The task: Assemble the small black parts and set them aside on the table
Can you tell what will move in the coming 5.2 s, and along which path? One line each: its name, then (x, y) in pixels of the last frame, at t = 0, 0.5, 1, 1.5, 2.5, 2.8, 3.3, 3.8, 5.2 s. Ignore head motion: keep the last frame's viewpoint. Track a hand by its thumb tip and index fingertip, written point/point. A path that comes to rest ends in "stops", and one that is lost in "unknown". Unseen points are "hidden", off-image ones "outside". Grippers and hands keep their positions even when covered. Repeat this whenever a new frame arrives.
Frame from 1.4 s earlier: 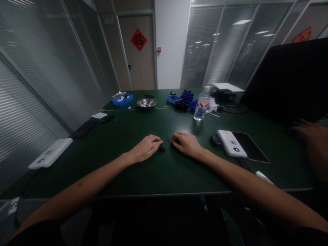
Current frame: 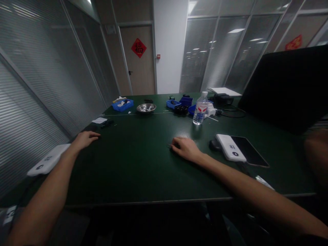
small black plastic part: (96, 137) (97, 137) (97, 136) (98, 136) (98, 137) (98, 137) (98, 137) (127, 135) (162, 149)
left hand: (97, 137)/(99, 135) (97, 137)/(98, 134) (97, 136)/(98, 134) (97, 138)/(100, 136) (97, 137)/(97, 135) (98, 137)/(97, 136) (97, 139)/(97, 136) (125, 137)/(127, 136) (161, 151)/(165, 148)

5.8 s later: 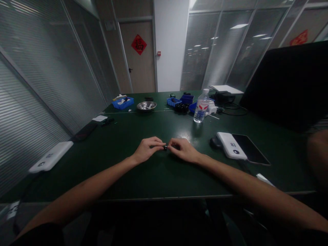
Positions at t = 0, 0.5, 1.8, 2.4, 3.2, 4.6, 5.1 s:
small black plastic part: (165, 148) (165, 148) (163, 150) (164, 151) (153, 145) (104, 134) (103, 133)
small screwdriver: (173, 146) (172, 146) (178, 140) stops
left hand: (163, 149)/(167, 146) (163, 148)/(167, 146) (161, 146)/(165, 146) (162, 147)/(164, 145) (152, 146)/(155, 142) (105, 134)/(106, 133) (103, 134)/(105, 133)
right hand: (170, 149)/(169, 149) (169, 148)/(169, 150) (177, 141)/(179, 142) stops

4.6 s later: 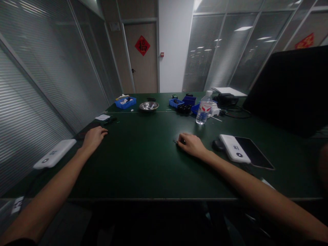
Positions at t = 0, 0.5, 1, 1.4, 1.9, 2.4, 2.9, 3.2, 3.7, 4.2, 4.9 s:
small black plastic part: (106, 133) (106, 132) hidden hidden hidden hidden hidden (104, 132) (105, 132) (141, 137) (161, 146)
small screwdriver: (179, 141) (179, 142) (179, 141) (179, 142) (179, 142) (179, 141) (179, 141) (179, 142) (179, 141) (178, 143) (176, 148)
right hand: (179, 143)/(180, 143) (179, 143)/(180, 143) (178, 142)/(180, 143) (178, 143)/(180, 142) (179, 143)/(181, 143) (178, 143)/(180, 143) (178, 143)/(180, 143) (178, 143)/(180, 142) (178, 143)/(180, 143) (178, 144)/(179, 144) (174, 150)/(174, 150)

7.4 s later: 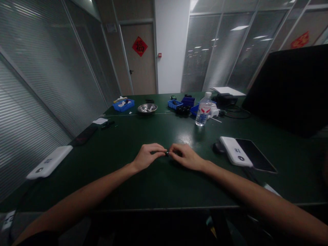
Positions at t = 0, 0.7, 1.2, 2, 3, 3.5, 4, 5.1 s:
small black plastic part: (165, 153) (166, 156) (167, 155) (166, 156) (114, 139) (103, 137) stops
left hand: (165, 155)/(168, 152) (166, 159)/(170, 155) (164, 153)/(170, 153) (160, 154)/(169, 152) (116, 139)/(116, 137) (105, 137)/(103, 136) (104, 138)/(105, 138) (102, 138)/(104, 135)
right hand: (171, 154)/(171, 156) (172, 156)/(171, 156) (173, 155)/(172, 154) (178, 149)/(179, 150) stops

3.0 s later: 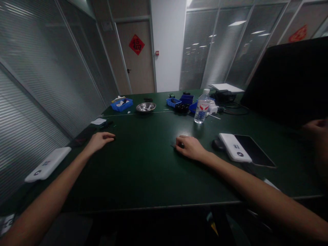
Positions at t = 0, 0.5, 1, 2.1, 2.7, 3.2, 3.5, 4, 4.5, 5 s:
small black plastic part: (112, 139) (102, 138) (100, 138) (100, 136) (101, 136) (109, 134) (158, 146) (162, 151) stops
left hand: (114, 139)/(115, 137) (104, 138)/(102, 136) (103, 138)/(104, 139) (101, 138)/(103, 135) (101, 139)/(104, 134) (109, 136)/(114, 132) (155, 148)/(163, 141) (165, 155)/(170, 147) (164, 153)/(166, 151) (165, 154)/(167, 152)
right hand: (177, 147)/(178, 147) (177, 148)/(178, 147) (177, 148)/(178, 147) (177, 147)/(178, 147) (177, 148)/(178, 147) (177, 148)/(178, 147) (177, 148)/(178, 147) (176, 149)/(177, 148) (174, 153)/(174, 152) (174, 153)/(174, 152)

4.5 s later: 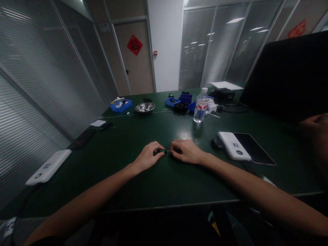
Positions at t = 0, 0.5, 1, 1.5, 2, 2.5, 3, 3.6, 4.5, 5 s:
small black plastic part: (160, 152) (160, 152) (163, 154) (165, 154) (166, 152) (167, 154) (166, 152) (164, 155) (151, 147) (108, 138)
small screwdriver: (174, 150) (174, 150) (173, 151) (173, 152) (173, 150) (173, 152) (174, 151) (177, 140) (174, 134) (174, 136)
left hand: (164, 153)/(166, 151) (164, 154)/(166, 152) (165, 155)/(169, 152) (165, 156)/(170, 152) (165, 153)/(170, 148) (166, 156)/(171, 156) (165, 150)/(169, 149) (162, 150)/(166, 144) (148, 149)/(152, 145) (112, 138)/(111, 137)
right hand: (173, 153)/(173, 152) (173, 153)/(173, 152) (172, 154)/(172, 154) (171, 155)/(171, 154) (170, 153)/(170, 154) (170, 156)/(170, 154) (172, 154)/(171, 152) (178, 142)/(180, 142) (174, 136)/(176, 136) (174, 137)/(176, 136)

